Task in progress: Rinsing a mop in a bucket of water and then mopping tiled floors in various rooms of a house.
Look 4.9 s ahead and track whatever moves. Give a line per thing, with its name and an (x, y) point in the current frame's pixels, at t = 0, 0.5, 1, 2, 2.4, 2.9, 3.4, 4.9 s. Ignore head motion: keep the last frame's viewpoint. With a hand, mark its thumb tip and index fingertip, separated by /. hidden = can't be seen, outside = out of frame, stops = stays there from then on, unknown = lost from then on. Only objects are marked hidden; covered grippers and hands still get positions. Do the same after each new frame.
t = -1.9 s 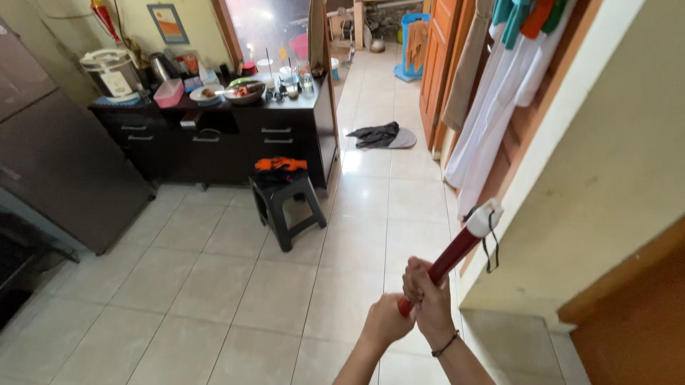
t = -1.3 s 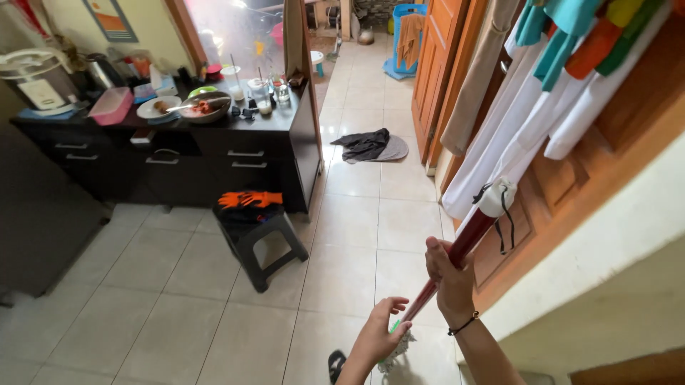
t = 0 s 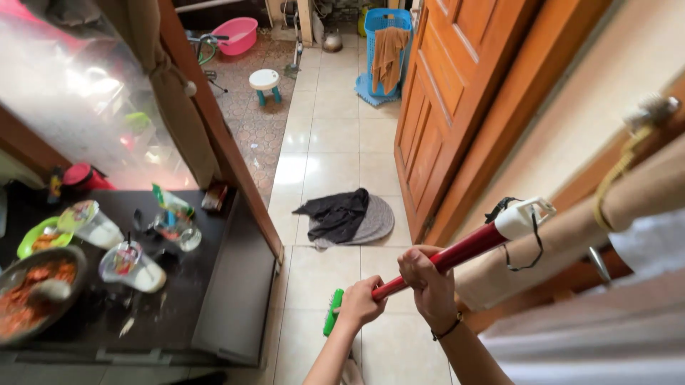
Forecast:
red-handled string mop with green head: (392, 287) (375, 141) (365, 67) outside outside outside outside outside
left hand: (386, 294)/(381, 291) (378, 162)/(376, 158) (362, 91)/(363, 83) (326, 23)/(328, 16) outside outside outside outside
right hand: (413, 249)/(422, 276) (401, 90)/(408, 109) (376, 25)/(381, 37) outside outside outside outside outside

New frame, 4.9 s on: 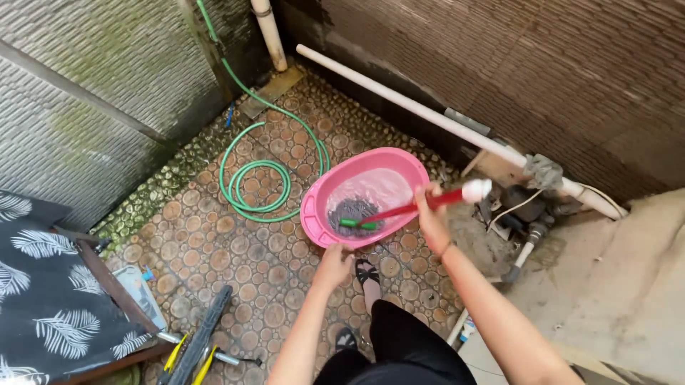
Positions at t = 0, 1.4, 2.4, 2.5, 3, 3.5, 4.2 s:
red-handled string mop with green head: (401, 211) (341, 65) (351, 112) (352, 108) (339, 68) (337, 48) (344, 73)
left hand: (352, 253)/(348, 244) (321, 163)/(325, 158) (318, 158)/(323, 154) (318, 159)/(322, 155) (318, 158)/(323, 154) stops
right hand: (419, 187)/(421, 197) (376, 19)/(385, 50) (365, 92)/(369, 102) (372, 77)/(378, 88) (372, 25)/(375, 36) outside/(387, 12) (370, 24)/(380, 57)

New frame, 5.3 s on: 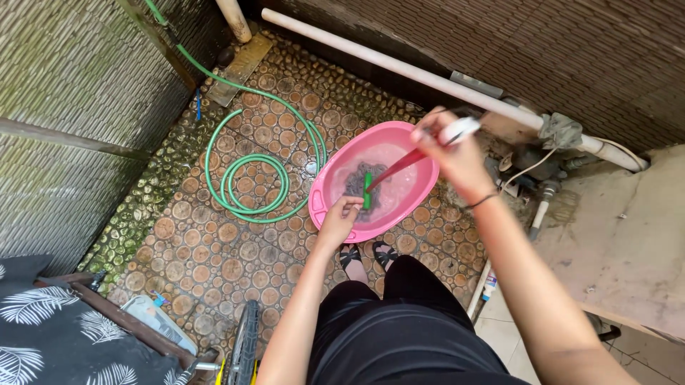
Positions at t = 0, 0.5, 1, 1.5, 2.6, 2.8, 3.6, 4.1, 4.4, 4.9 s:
red-handled string mop with green head: (401, 164) (420, 156) (404, 170) (402, 178) (414, 152) (422, 153) (421, 157) (416, 163) (427, 158) (399, 195)
right hand: (412, 138)/(419, 138) (516, 80)/(523, 128) (412, 133)/(421, 149) (404, 158)/(410, 158) (448, 85)/(451, 120) (499, 80)/(504, 128) (459, 100)/(469, 126) (423, 127)/(429, 147) (468, 100)/(483, 126) (413, 207)/(407, 197)

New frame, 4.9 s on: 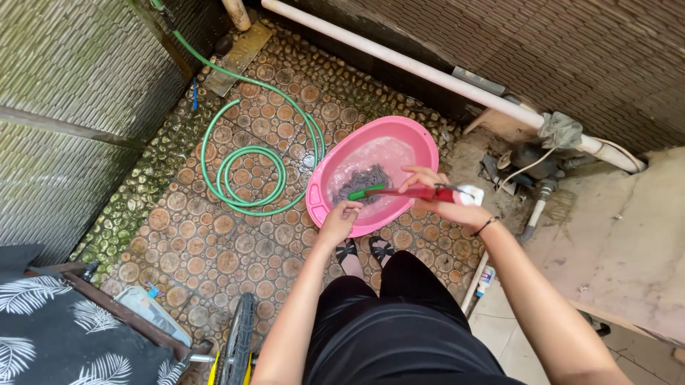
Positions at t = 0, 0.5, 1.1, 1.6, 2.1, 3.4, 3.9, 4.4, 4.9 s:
red-handled string mop with green head: (396, 192) (406, 237) (429, 236) (442, 259) (440, 230) (423, 217) (424, 215) (427, 207) (423, 198)
left hand: (356, 211)/(359, 206) (364, 227)/(367, 221) (376, 236)/(381, 233) (395, 177)/(399, 187) (421, 181)/(423, 183) (410, 126)/(416, 139) (423, 154)/(436, 161) (444, 162)/(448, 160) (422, 141)/(420, 143)
right hand: (410, 205)/(404, 195) (411, 251)/(413, 246) (458, 270)/(464, 279) outside (436, 241)/(436, 236) (420, 258)/(419, 252) (418, 178)/(404, 179) (399, 108)/(403, 102) (389, 99)/(393, 94)

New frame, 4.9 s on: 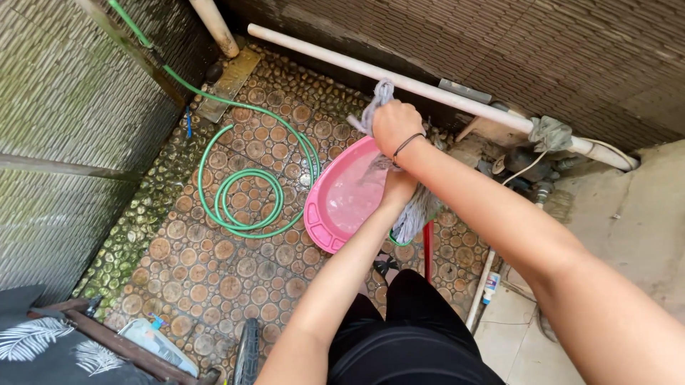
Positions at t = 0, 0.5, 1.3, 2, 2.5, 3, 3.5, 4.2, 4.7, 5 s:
red-handled string mop with green head: (424, 222) (422, 238) (431, 249) (423, 231) (416, 246) (418, 246) (403, 242) (400, 252) (465, 258) (552, 320)
left hand: (419, 165)/(417, 165) (409, 164)/(439, 184) (442, 214)/(464, 194) (443, 169)/(431, 152) (444, 193)/(407, 163) (444, 189)/(411, 175) (419, 182)/(397, 182) (428, 196)/(403, 175) (535, 217)/(495, 190) (632, 303)/(590, 282)
right hand: (383, 129)/(386, 124) (432, 131)/(418, 93) (434, 125)/(419, 103) (389, 127)/(392, 117) (378, 129)/(388, 118) (385, 132)/(395, 121) (372, 131)/(377, 123) (442, 122)/(400, 130) (439, 275)/(443, 253) (504, 315)/(504, 312)

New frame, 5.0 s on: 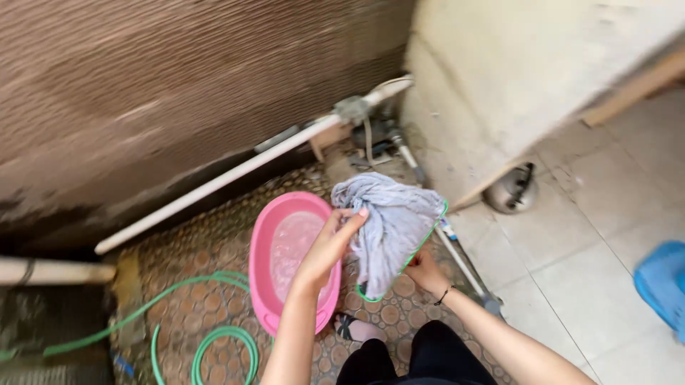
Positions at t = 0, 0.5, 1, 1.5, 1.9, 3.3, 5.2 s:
red-handled string mop with green head: (398, 248) outside outside outside outside hidden hidden
left hand: (364, 215)/(359, 216) outside/(682, 245) outside outside unknown
right hand: (398, 266)/(400, 263) (664, 280)/(661, 304) outside outside outside unknown

